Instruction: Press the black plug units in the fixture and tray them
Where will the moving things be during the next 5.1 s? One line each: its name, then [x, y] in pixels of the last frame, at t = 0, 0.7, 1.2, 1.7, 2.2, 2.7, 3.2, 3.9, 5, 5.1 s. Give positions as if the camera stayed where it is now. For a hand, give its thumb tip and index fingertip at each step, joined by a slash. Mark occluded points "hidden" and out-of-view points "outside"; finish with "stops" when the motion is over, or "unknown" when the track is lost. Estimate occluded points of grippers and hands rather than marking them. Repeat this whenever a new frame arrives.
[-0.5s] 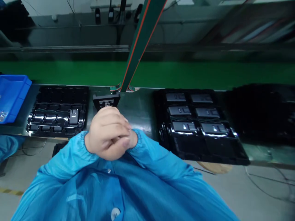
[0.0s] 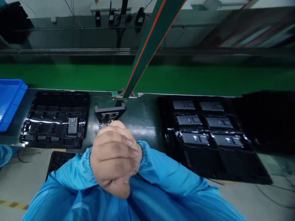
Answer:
black plug unit: [109, 137] [109, 137] [109, 136] [105, 146] [114, 159] [137, 163] [187, 182] [276, 175] [232, 165] [232, 165]
red-handled press lever: hidden [112, 115] [108, 97] stops
left hand: [137, 180]/[130, 170] [103, 140]/[103, 136] [107, 135]/[103, 131] [106, 145]/[100, 136] [112, 159]/[106, 148] [142, 163]/[131, 146] [195, 183]/[179, 161] outside/[205, 214] [149, 185]/[149, 182] [120, 163]/[121, 162]

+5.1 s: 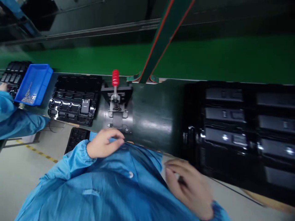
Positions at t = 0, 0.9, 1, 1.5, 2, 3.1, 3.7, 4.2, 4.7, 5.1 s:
black plug unit: [85, 106] [87, 104] [88, 104] [83, 103] [76, 122] [88, 117] [100, 124] [99, 123] [87, 106] [89, 106]
left hand: [122, 141]/[124, 141] [90, 105]/[85, 102] [90, 105]/[86, 102] [86, 103]/[84, 101] [80, 124]/[73, 119] [87, 113]/[86, 111] [102, 120]/[99, 119] [100, 129]/[100, 124] [88, 109]/[88, 108] [88, 107]/[87, 107]

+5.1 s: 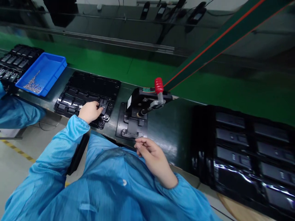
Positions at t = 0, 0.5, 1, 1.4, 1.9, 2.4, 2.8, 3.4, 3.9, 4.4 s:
left hand: [102, 108]/[99, 108] [103, 105]/[99, 105] [59, 138]/[61, 136] [80, 168]/[83, 165] unknown
right hand: [135, 143]/[135, 142] [138, 155]/[137, 152] [120, 169]/[118, 165] [111, 174]/[109, 171] [120, 158]/[121, 157] [119, 163]/[120, 163] [114, 156]/[118, 158] [86, 170]/[80, 174] [102, 150]/[101, 151] [112, 153]/[112, 156]

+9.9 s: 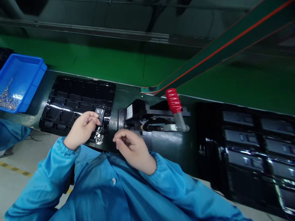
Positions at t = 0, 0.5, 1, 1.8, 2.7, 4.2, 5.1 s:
black plug unit: [99, 115] [99, 115] [96, 112] [108, 149] [107, 147] [112, 153] [115, 152]
left hand: [97, 119]/[98, 119] [102, 116]/[93, 116] [101, 115]/[95, 119] [114, 151]/[106, 157] [113, 151]/[101, 157] [119, 158]/[104, 161] [121, 156]/[107, 162]
right hand: [116, 139]/[115, 141] [117, 145]/[115, 148] [120, 147]/[119, 149] [111, 134]/[108, 136] [107, 140]/[109, 141] [113, 147]/[113, 145] [116, 143]/[117, 145]

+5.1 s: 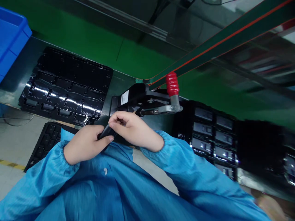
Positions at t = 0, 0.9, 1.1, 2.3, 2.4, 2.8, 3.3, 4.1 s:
black plug unit: [107, 133] [106, 131] [107, 131] [111, 137] [110, 138] [111, 139] [112, 140] [115, 141]
left hand: [113, 137]/[98, 142] [109, 125]/[112, 124] [111, 126]/[113, 123] [113, 132]/[112, 138] [114, 133]/[111, 140] [115, 135]/[113, 137] [116, 137]/[112, 142] [119, 136]/[115, 142]
right hand: [110, 124]/[110, 126] [97, 134]/[99, 127] [100, 132]/[102, 129] [126, 127]/[122, 127] [125, 127]/[121, 127] [121, 129]/[120, 128] [124, 131]/[124, 129] [127, 132]/[126, 131]

